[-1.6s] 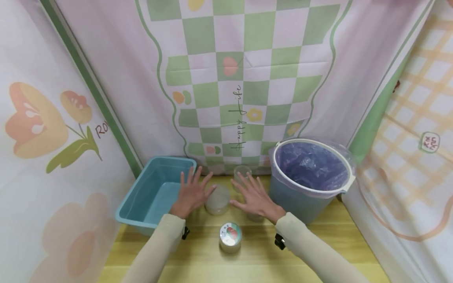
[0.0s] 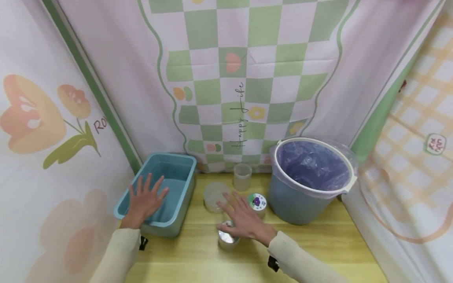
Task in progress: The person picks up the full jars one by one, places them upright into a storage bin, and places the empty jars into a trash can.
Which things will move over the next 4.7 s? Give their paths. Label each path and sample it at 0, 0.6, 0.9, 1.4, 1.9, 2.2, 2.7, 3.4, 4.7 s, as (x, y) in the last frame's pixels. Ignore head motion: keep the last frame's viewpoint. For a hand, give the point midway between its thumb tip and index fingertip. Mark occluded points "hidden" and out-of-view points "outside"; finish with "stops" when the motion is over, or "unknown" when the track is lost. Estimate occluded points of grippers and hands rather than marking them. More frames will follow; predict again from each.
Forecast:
small jar with strawberry lid: (228, 238) (228, 238) (228, 238) (228, 238) (227, 237) (228, 236) (227, 235) (222, 229) (206, 205)
left hand: (175, 183) (159, 186) (154, 188) stops
right hand: (227, 213) (226, 224) (226, 228) (228, 234) (232, 236) (234, 235) (232, 234) (228, 228) (211, 204)

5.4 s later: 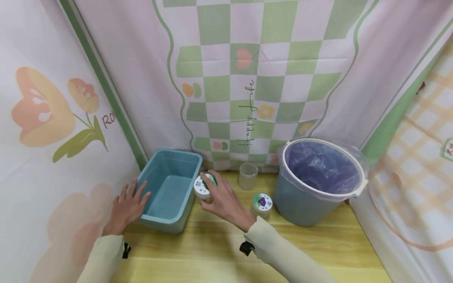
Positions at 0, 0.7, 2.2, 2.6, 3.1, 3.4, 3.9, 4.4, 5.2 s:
small jar with strawberry lid: (205, 188) (194, 177) (170, 163) (169, 164) (167, 170) (166, 173) (168, 178) (169, 183) (169, 191)
right hand: (210, 187) (199, 177) (177, 162) (176, 163) (174, 168) (174, 172) (176, 176) (177, 182) (176, 188)

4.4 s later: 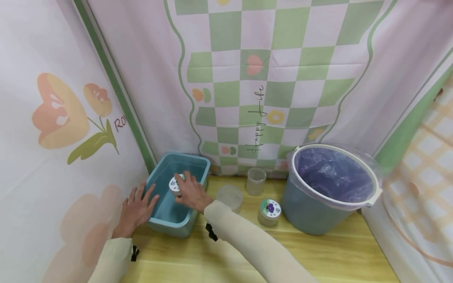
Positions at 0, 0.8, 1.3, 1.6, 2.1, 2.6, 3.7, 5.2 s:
small jar with strawberry lid: (177, 186) (178, 194) (183, 206) stops
right hand: (185, 186) (184, 191) (189, 193) (197, 193) (207, 194) (214, 196) (238, 196) (282, 189)

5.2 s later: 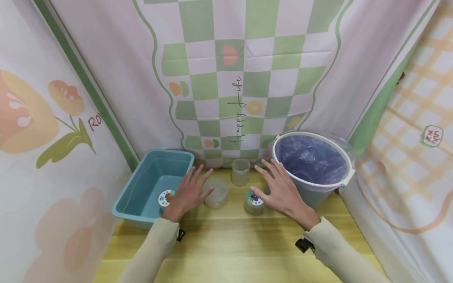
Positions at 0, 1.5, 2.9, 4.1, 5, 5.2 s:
wide clear plastic jar: (217, 193) (217, 193) (216, 191) (215, 187) (234, 165) (240, 158)
left hand: (222, 179) (227, 194) (229, 196) (228, 189) (245, 167) (251, 163)
right hand: (263, 177) (322, 167) (332, 168) (333, 168) unknown

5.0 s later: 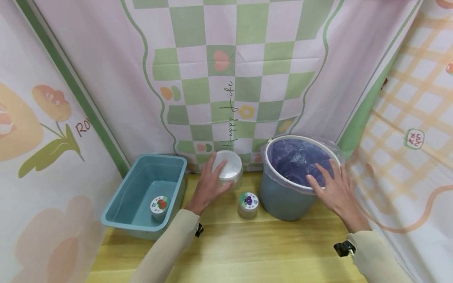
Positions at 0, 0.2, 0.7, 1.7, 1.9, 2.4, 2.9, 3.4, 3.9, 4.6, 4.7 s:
wide clear plastic jar: (227, 169) (233, 162) (248, 150) (273, 138) (277, 138) (285, 140) (295, 144) (301, 147) hidden hidden hidden
left hand: (239, 171) (244, 166) (260, 154) (284, 143) (288, 143) (296, 145) (306, 149) (313, 150) (317, 147) (306, 153) (303, 154)

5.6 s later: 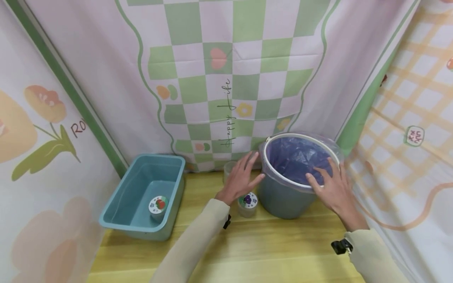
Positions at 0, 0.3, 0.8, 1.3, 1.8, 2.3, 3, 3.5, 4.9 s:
small jar with grape lid: (248, 204) (248, 204) (248, 204) (250, 203) (250, 203) (250, 202) (246, 189) (243, 175) (267, 139)
left hand: (270, 163) (267, 177) (263, 192) (263, 199) (261, 202) (260, 202) (254, 188) (251, 174) (272, 138)

